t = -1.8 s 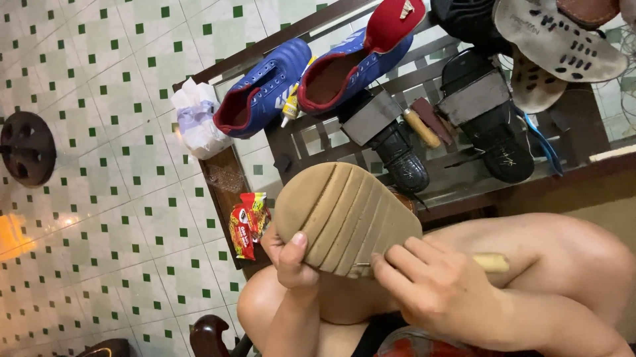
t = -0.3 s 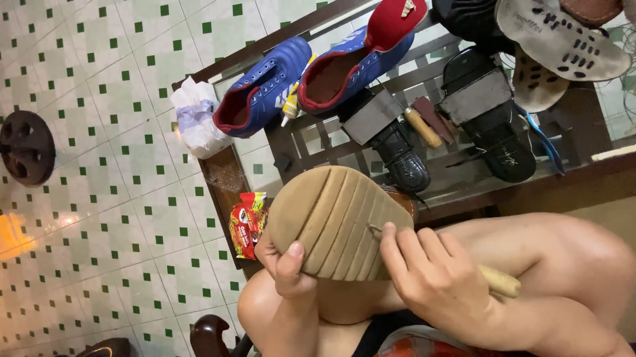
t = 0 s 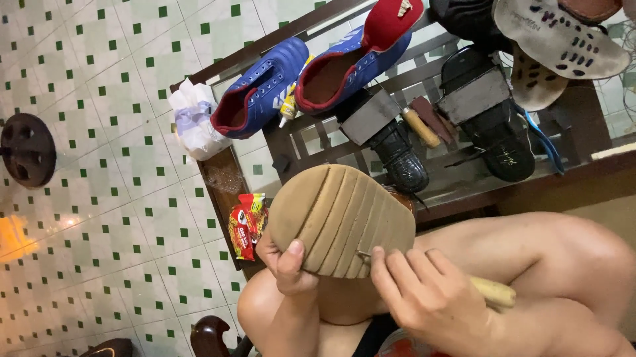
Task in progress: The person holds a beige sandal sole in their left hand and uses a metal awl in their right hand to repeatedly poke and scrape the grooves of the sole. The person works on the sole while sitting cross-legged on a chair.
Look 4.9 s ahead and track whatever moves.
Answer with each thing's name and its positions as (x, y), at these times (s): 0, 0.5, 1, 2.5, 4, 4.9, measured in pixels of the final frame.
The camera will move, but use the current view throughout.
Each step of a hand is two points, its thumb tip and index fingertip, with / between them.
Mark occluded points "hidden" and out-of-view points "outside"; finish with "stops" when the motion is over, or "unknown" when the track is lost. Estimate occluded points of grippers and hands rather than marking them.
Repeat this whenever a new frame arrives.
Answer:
sandal with beige grooved sole: (340, 221) (343, 218) (343, 223) (349, 235) (358, 230) (349, 213)
metal awl with wooden handle: (483, 290) (481, 266) (486, 248) (523, 200) (522, 210) (480, 235)
left hand: (293, 248)/(300, 226) (286, 238)/(294, 218) (281, 233)/(288, 203) (282, 239)/(288, 204) (305, 233)/(316, 208) (305, 231)/(314, 212)
right hand: (391, 274)/(377, 244) (392, 289)/(374, 268) (400, 281)/(382, 263) (415, 195)/(415, 190) (415, 196)/(411, 186) (382, 262)/(362, 232)

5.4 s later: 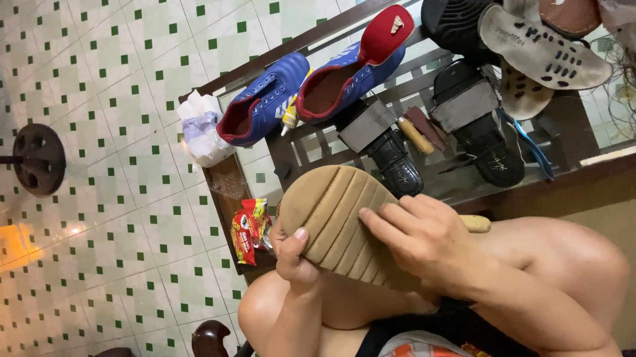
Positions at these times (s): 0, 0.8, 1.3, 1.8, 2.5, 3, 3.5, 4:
sandal with beige grooved sole: (343, 222) (348, 227) (352, 225) (353, 227) (354, 229) (353, 231) (351, 226) (344, 227)
metal awl with wooden handle: (471, 224) (481, 219) (485, 224) (484, 227) (483, 228) (483, 230) (491, 240) (474, 231)
left hand: (299, 236)/(305, 209) (296, 233)/(293, 229) (308, 229)/(304, 225) (309, 229)/(306, 224) (310, 230)/(308, 222) (311, 230)/(308, 225) (305, 236)/(312, 211) (300, 243)/(307, 220)
right hand: (383, 231)/(361, 209) (391, 197)/(372, 187) (389, 196)/(377, 188) (390, 198)/(376, 190) (389, 200)/(377, 191) (387, 203)/(378, 196) (389, 220)/(374, 202) (386, 221)/(375, 214)

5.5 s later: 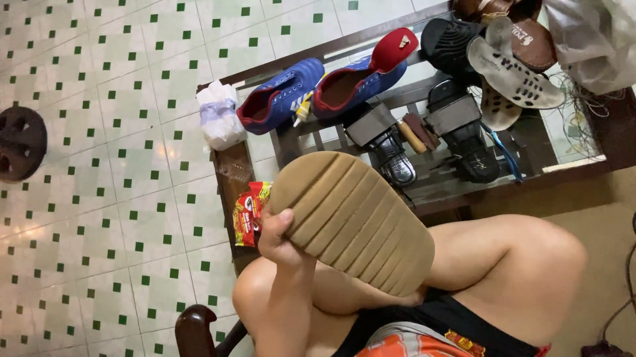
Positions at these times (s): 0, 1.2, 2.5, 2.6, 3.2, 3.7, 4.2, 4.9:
sandal with beige grooved sole: (352, 222) (385, 275) outside outside outside outside outside outside
metal awl with wooden handle: hidden (440, 244) outside outside outside outside outside outside
left hand: (286, 216)/(280, 181) (332, 251)/(352, 230) outside/(341, 341) outside outside outside outside outside

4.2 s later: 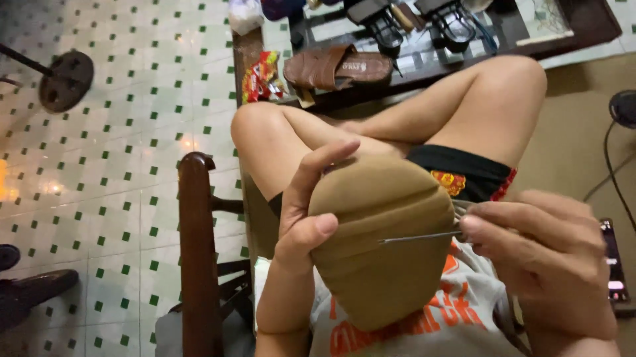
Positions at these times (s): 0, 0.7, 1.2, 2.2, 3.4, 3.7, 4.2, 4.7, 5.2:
sandal with beige grooved sole: (381, 240) (386, 290) (385, 296) (387, 278) (391, 285) (388, 284) (389, 286) (390, 287) (394, 293)
metal awl with wooden handle: (459, 233) (475, 264) (469, 265) (471, 242) (476, 230) (488, 227) (460, 240) (507, 216) (479, 221)
left hand: (325, 225)/(345, 141) (330, 273)/(356, 194) (328, 268)/(357, 193) (323, 205)/(366, 166) (327, 216)/(372, 174) (323, 214)/(367, 171) (322, 219)/(365, 174) (325, 226)/(364, 178) (329, 237)/(372, 185)
right hand: (467, 235)/(461, 226) (487, 264)/(484, 258) (486, 258)/(477, 262) (478, 244)/(480, 239) (488, 229)/(487, 230) (494, 227)/(492, 227) (478, 233)/(472, 234) (522, 211)/(515, 216) (496, 216)/(493, 219)

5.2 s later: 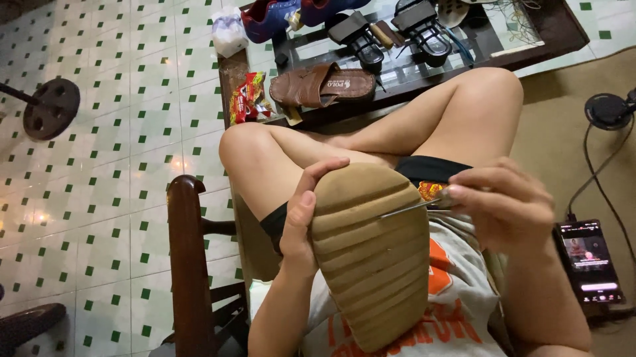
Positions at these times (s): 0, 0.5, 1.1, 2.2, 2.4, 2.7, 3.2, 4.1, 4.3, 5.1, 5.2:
metal awl with wooden handle: (442, 199) (457, 198) (437, 213) (450, 211) (451, 216) (464, 208) (459, 206) (443, 217) (459, 204) (453, 214) (445, 216)
left hand: (308, 200)/(343, 163) (307, 199)/(342, 163) (310, 197)/(344, 163) (313, 205)/(347, 167) (315, 203)/(350, 167) (314, 208)/(348, 170) (298, 212)/(333, 171) (312, 209)/(347, 168) (313, 208)/(348, 168) (320, 216)/(354, 177) (321, 219)/(355, 177)
right hand: (457, 195)/(451, 192) (471, 194)/(466, 191) (460, 206)/(450, 202) (464, 206)/(457, 206) (461, 209)/(458, 208) (471, 207)/(470, 204) (468, 201)/(468, 201) (451, 214)/(453, 206) (468, 200)/(466, 201) (463, 207)/(462, 206) (458, 209)/(457, 206)

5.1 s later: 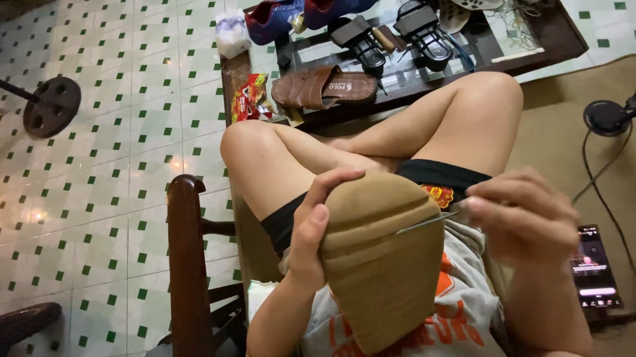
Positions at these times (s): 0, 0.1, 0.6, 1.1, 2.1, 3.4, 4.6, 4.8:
metal awl with wooden handle: (458, 211) (450, 213) (457, 210) (490, 197) (457, 207) (472, 207) (454, 210) (453, 210)
right hand: (469, 204)/(467, 203) (463, 207)/(462, 204) (472, 208)/(467, 204) (503, 190)/(499, 191) (470, 201)/(468, 199) (479, 199)/(478, 199) (463, 203)/(460, 202) (461, 204)/(458, 201)

